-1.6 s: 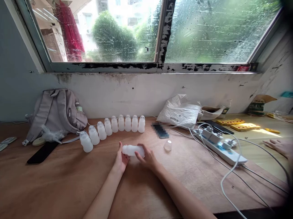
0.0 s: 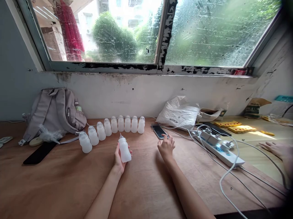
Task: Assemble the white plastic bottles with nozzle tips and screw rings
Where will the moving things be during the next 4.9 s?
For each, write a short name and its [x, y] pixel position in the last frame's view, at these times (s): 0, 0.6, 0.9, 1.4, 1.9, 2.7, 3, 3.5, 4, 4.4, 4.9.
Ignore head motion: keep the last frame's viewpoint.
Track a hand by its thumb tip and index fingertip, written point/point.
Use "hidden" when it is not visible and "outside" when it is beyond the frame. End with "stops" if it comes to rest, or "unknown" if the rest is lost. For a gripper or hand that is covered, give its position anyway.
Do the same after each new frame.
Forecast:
white plastic bottle: [125, 151] [137, 157] [137, 157] [138, 157] [137, 157] [136, 157] [136, 157] [138, 147] [149, 130] [149, 127] [149, 127]
clear dome cap: [167, 139] [148, 140] [147, 141] [144, 144] [143, 145] [139, 145] [137, 144] [138, 140] [150, 124] [150, 121] [150, 120]
left hand: [120, 143]/[127, 144] [141, 155]/[140, 152] [142, 155]/[141, 152] [143, 156]/[141, 152] [143, 157]/[141, 152] [139, 154]/[136, 151] [135, 153]/[135, 150] [135, 155]/[133, 145] [132, 156]/[129, 147] stops
right hand: [159, 140]/[160, 135] [151, 138]/[151, 137] [150, 138]/[148, 136] [147, 141]/[146, 139] [145, 142]/[145, 139] [139, 143]/[140, 140] [138, 153]/[137, 145] [138, 155]/[137, 147] [148, 135]/[149, 130] [149, 132]/[150, 128] [152, 132]/[154, 127]

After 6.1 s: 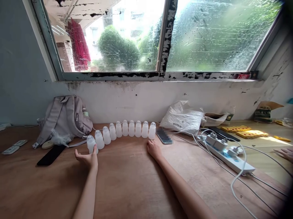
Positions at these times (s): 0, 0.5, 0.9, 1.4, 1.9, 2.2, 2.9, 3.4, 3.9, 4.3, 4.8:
white plastic bottle: [92, 145] [88, 146] [133, 157] [135, 164] [132, 158] [133, 159] [130, 161] [131, 161] [126, 153] [102, 144] [89, 147]
clear dome cap: [90, 139] [79, 142] [140, 148] [146, 145] [154, 144] stops
white screw ring: hidden hidden hidden [141, 152] [133, 146] [136, 149] [135, 148] [138, 150] [142, 148] stops
clear nozzle tip: hidden hidden hidden [143, 147] [134, 141] [138, 144] [138, 143] [141, 147] [145, 146] stops
left hand: [96, 144]/[76, 149] [95, 147]/[87, 147] [134, 160]/[133, 152] [133, 155]/[143, 161] [131, 153]/[137, 155] [136, 157]/[136, 158] [128, 152]/[139, 160] [130, 152]/[139, 160] [124, 150]/[130, 152] [108, 145]/[103, 144] [95, 147]/[87, 146]
right hand: [149, 145]/[146, 145] [146, 148]/[144, 147] [140, 148]/[138, 143] [147, 142]/[143, 142] [151, 146]/[154, 139] [143, 144]/[141, 141] [140, 151]/[136, 147] [143, 146]/[141, 148] [145, 144]/[143, 143] [146, 145]/[144, 143] [144, 146]/[142, 145]

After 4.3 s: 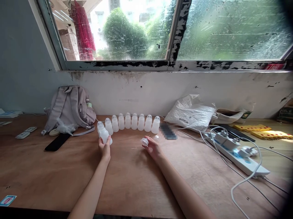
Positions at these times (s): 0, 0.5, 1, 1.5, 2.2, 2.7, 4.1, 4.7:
white plastic bottle: [104, 134] [92, 137] stops
white screw ring: [145, 142] [144, 144] [142, 145] [141, 146] [131, 150] [132, 150] [122, 138] [122, 138]
clear nozzle tip: [147, 141] [146, 142] [144, 142] [144, 143] [134, 149] [135, 150] [136, 140] [136, 140]
left hand: [110, 136]/[105, 135] [98, 138]/[90, 136] unknown
right hand: [148, 139]/[146, 137] [146, 140]/[144, 138] [145, 140]/[142, 139] [144, 140]/[142, 140] [135, 147]/[134, 146] [134, 150]/[134, 149] [138, 141]/[139, 141] [139, 141]/[138, 141]

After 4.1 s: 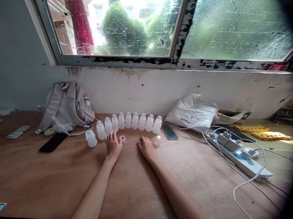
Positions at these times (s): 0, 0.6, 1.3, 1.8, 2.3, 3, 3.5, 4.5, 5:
white plastic bottle: [101, 131] [102, 130] [134, 143] [135, 151] [131, 151] [129, 150] [131, 151] [135, 149] [136, 159]
clear dome cap: [99, 123] [102, 126] [136, 135] [139, 136] [140, 135] [153, 135] [151, 138] [153, 140] [153, 140]
white screw ring: hidden hidden hidden hidden hidden [133, 139] [133, 140] [139, 143] [140, 147]
clear nozzle tip: hidden hidden hidden hidden hidden [134, 134] [135, 135] [141, 141] [143, 140]
left hand: [120, 137]/[117, 129] [107, 130]/[103, 124] [139, 150]/[132, 138] [139, 151]/[141, 151] [131, 149]/[138, 153] [133, 149]/[136, 149] [134, 150]/[137, 149] [137, 154]/[134, 146] [140, 158]/[142, 157]
right hand: [139, 142]/[139, 141] [140, 142]/[139, 141] [144, 138]/[140, 137] [142, 137]/[138, 140] [142, 137]/[137, 138] [151, 135]/[153, 130] [149, 140]/[152, 136] [135, 141]/[135, 138] [139, 141]/[137, 141]

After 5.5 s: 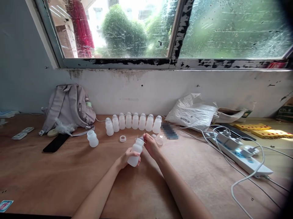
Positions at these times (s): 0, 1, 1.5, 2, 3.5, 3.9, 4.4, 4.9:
white plastic bottle: [136, 154] [110, 140] [101, 135] stops
white screw ring: [140, 142] [139, 143] [137, 147] [136, 149] [133, 143] [129, 139] stops
clear nozzle tip: [142, 138] [140, 140] [138, 141] [137, 143] [136, 143] [143, 140] stops
left hand: [139, 152]/[142, 152] [111, 138]/[109, 131] [102, 132]/[101, 128] [123, 142]/[122, 131] [135, 146]/[136, 142] [130, 143]/[130, 136] [129, 141]/[127, 136] [126, 138]/[124, 130]
right hand: [146, 135]/[143, 137] [142, 139]/[141, 140] [139, 141]/[139, 143] [135, 147]/[135, 145] [138, 141]/[137, 140] [145, 139]/[144, 137] stops

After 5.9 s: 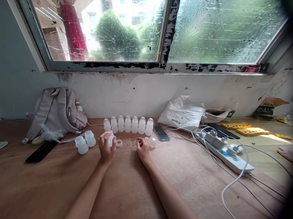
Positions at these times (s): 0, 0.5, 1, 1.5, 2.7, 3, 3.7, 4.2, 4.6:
white plastic bottle: [110, 140] [129, 147] [128, 157] [130, 160] [131, 160] [129, 159] [126, 163] [127, 162] [127, 153]
clear dome cap: [111, 134] [130, 139] [133, 140] [161, 137] [157, 143] stops
left hand: [114, 138]/[111, 132] [134, 155]/[129, 145] [130, 155]/[136, 153] [132, 157]/[138, 155] [135, 158]/[138, 154] [136, 159]/[135, 153] [127, 161]/[134, 158] [129, 151]/[137, 153] [131, 152]/[129, 145]
right hand: [138, 141]/[136, 140] [135, 140]/[133, 139] [136, 138]/[131, 139] [157, 136]/[163, 133] [151, 136]/[155, 132] [138, 139]/[133, 138] [132, 147]/[125, 143] [137, 140]/[136, 143] [140, 138]/[138, 137]

